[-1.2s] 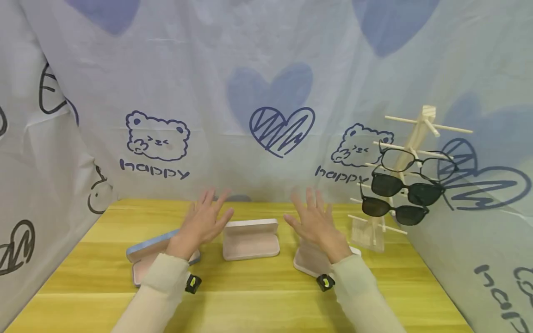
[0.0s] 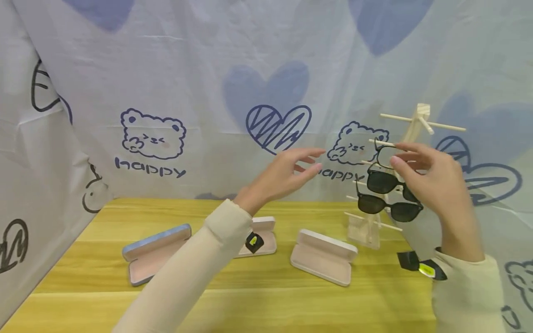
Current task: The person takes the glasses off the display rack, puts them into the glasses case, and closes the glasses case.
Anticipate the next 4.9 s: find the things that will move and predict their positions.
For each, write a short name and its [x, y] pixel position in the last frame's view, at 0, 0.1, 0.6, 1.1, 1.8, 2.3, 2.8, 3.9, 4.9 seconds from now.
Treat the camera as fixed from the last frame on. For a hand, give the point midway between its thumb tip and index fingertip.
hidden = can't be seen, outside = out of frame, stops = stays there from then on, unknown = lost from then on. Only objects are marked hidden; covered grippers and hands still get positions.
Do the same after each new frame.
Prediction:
black-framed clear eyeglasses: [409, 161] [409, 161] [409, 161] [409, 161] [415, 158] [411, 156] [405, 158] [345, 161] [294, 177]
left hand: [319, 160] [328, 159] [356, 154] [374, 148] [378, 147] [371, 148] [362, 151] [310, 151] [262, 170]
right hand: [384, 152] [397, 150] [432, 150] [442, 153] [446, 153] [446, 149] [442, 150] [374, 154] [318, 171]

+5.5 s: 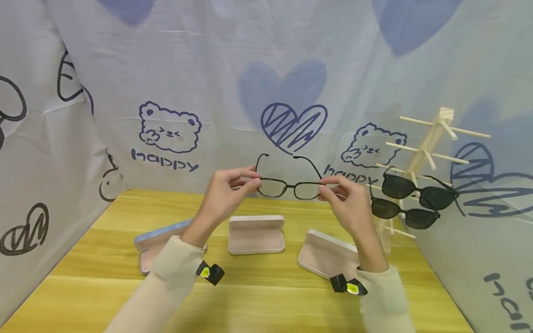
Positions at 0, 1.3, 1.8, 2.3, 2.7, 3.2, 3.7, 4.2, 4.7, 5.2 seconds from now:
black-framed clear eyeglasses: [291, 189] [269, 220] [270, 221] [270, 222] [270, 223] [268, 224] [267, 226] [263, 227] [258, 228] [246, 231]
left hand: [259, 181] [241, 204] [242, 206] [242, 207] [242, 207] [241, 209] [241, 213] [239, 215] [234, 217] [222, 220]
right hand: [314, 185] [291, 209] [291, 211] [289, 213] [289, 214] [287, 216] [285, 217] [282, 219] [278, 220] [267, 223]

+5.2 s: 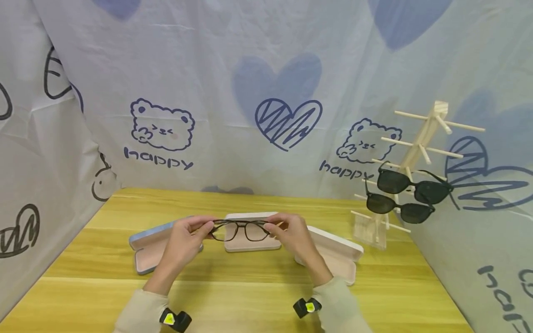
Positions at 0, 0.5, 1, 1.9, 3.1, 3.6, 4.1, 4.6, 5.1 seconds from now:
black-framed clear eyeglasses: [242, 229] [219, 232] [200, 235] [176, 244] [169, 247] stops
left hand: [217, 219] [196, 224] [176, 231] [155, 242] [147, 246] [149, 246] [149, 247] [148, 246] [131, 244]
right hand: [263, 220] [242, 221] [223, 222] [203, 229] [195, 231] [196, 232] [197, 233] [197, 233] [203, 225]

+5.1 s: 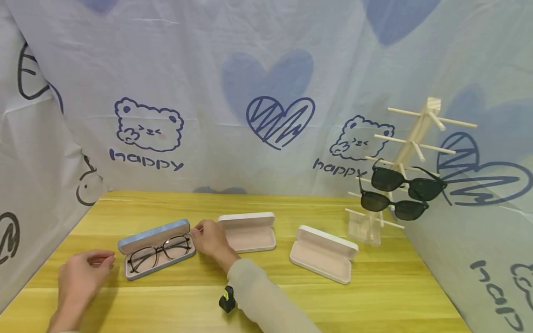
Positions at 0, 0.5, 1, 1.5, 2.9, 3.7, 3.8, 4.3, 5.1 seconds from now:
left hand: [119, 250] [123, 234] [129, 235] [131, 238] [139, 251] [141, 242] [145, 236] [190, 213] [266, 194]
right hand: [195, 227] [188, 219] [186, 218] [184, 222] [190, 238] [194, 235] [196, 232] [213, 213] [294, 180]

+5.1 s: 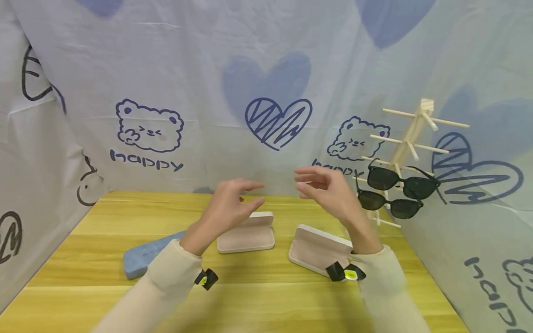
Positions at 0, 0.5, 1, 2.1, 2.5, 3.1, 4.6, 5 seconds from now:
black sunglasses: [401, 182] [401, 182] [401, 182] [402, 183] [404, 183] [410, 180] [367, 180] [323, 181]
left hand: [264, 193] [301, 187] [329, 182] [366, 168] [370, 167] [372, 163] [331, 163] [295, 161]
right hand: [292, 180] [339, 172] [396, 174] [424, 177] [424, 176] [439, 169] [394, 173] [347, 178]

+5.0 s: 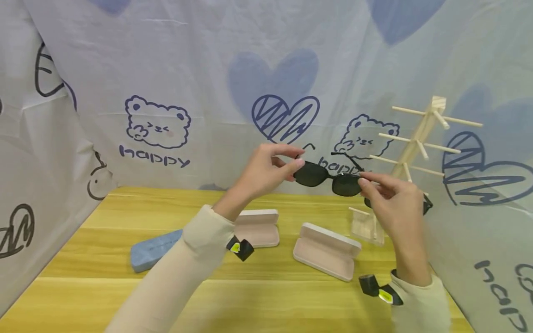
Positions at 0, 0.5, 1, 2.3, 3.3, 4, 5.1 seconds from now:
black sunglasses: [330, 179] [298, 195] [285, 209] [266, 229] [265, 232] stops
left hand: [301, 159] [272, 176] [260, 192] [241, 213] [240, 214] [241, 216] [239, 218]
right hand: [354, 176] [321, 189] [306, 200] [286, 216] [282, 221] [282, 221] [278, 220]

